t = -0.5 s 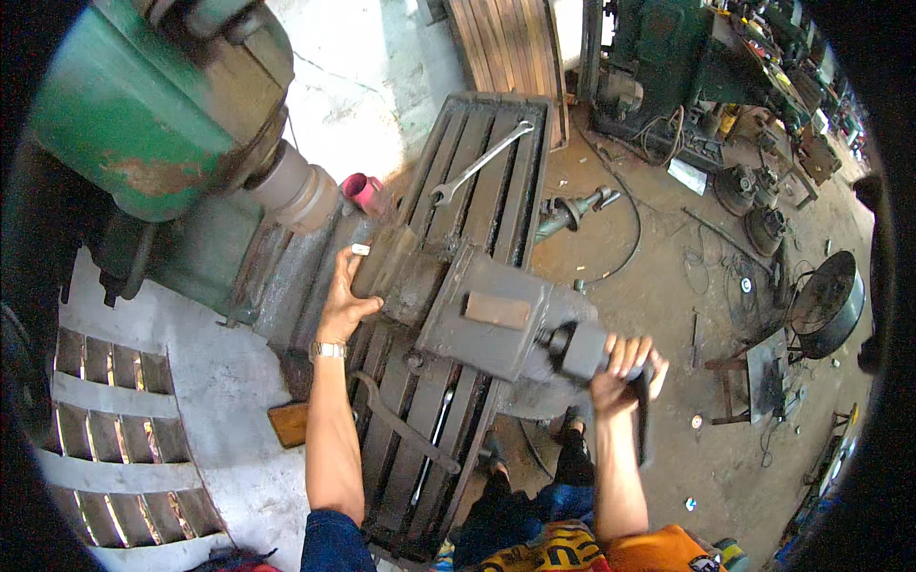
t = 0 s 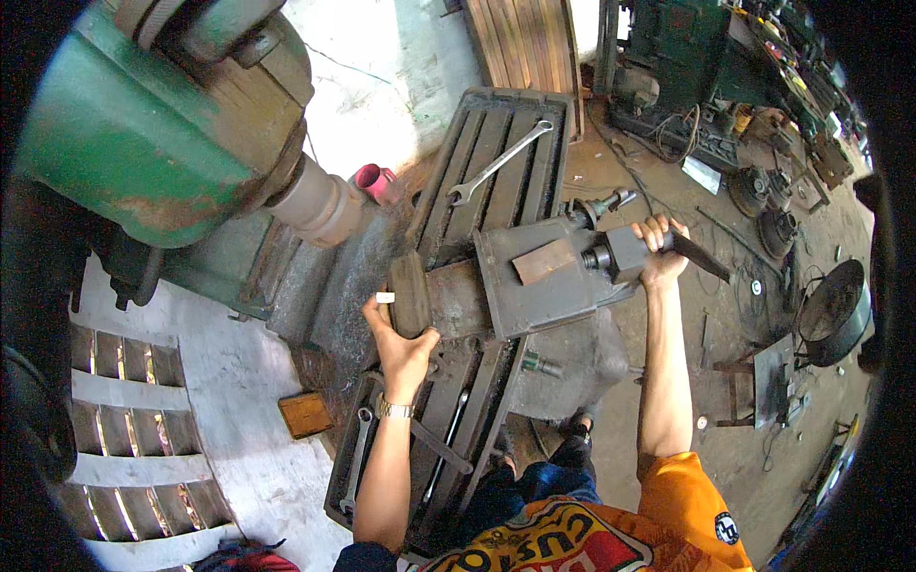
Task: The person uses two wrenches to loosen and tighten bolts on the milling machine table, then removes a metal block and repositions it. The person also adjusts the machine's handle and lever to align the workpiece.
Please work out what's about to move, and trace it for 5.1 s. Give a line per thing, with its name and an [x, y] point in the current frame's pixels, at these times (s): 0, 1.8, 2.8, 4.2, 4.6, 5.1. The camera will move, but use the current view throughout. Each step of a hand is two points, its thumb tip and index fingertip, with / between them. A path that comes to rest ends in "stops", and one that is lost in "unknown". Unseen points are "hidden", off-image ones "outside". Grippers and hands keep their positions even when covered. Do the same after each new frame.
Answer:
gray machine vise: [527, 280] [522, 304] [513, 334] [502, 342] stops
dark metal vise crank handle: [696, 255] [703, 295] [695, 381] [654, 442] stops
small rusty metal block: [544, 260] [544, 260] [544, 260] [544, 260] [544, 260] [522, 342]
short combination wrench: [356, 460] [356, 460] [356, 460] [368, 470] [388, 477] [406, 511]
left hand: [430, 330]/[387, 293] [426, 350]/[388, 305] [414, 344]/[382, 296] [396, 498]/[368, 485] [410, 491]/[386, 481] [529, 382]/[545, 349]
right hand: [681, 222]/[669, 235] [687, 259]/[677, 275] [697, 329]/[679, 342] [631, 380]/[621, 391] [629, 374]/[615, 379] [672, 384]/[659, 370]

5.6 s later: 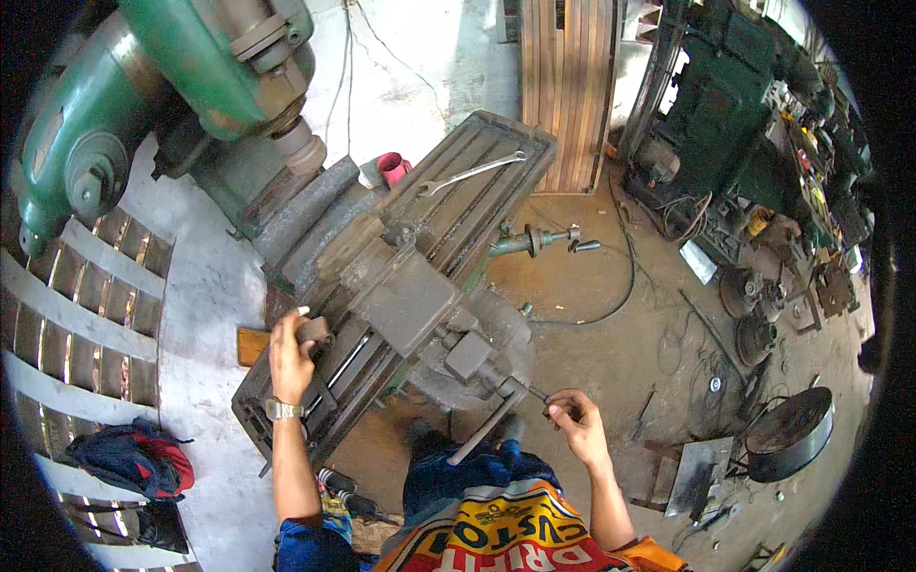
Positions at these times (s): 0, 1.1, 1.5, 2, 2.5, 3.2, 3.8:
gray machine vise: [404, 300] [404, 300] [404, 300] [406, 298] [413, 302] [416, 313] [420, 321]
dark metal vise crank handle: [485, 426] [339, 417] [299, 410] [310, 372] hidden hidden hidden
small rusty metal block: [313, 333] [282, 349] [282, 349] hidden hidden hidden hidden
left hand: [307, 345]/[298, 310] [394, 443]/[377, 398] [285, 401]/[286, 386] [293, 297]/[285, 278] [356, 222]/[367, 220] [340, 267]/[341, 243] [333, 270]/[335, 253]
right hand: [551, 410]/[552, 403] [524, 465]/[541, 439] [492, 389]/[524, 369] [471, 374]/[500, 373] [456, 355]/[507, 387] [488, 346]/[544, 362] [495, 347]/[546, 358]

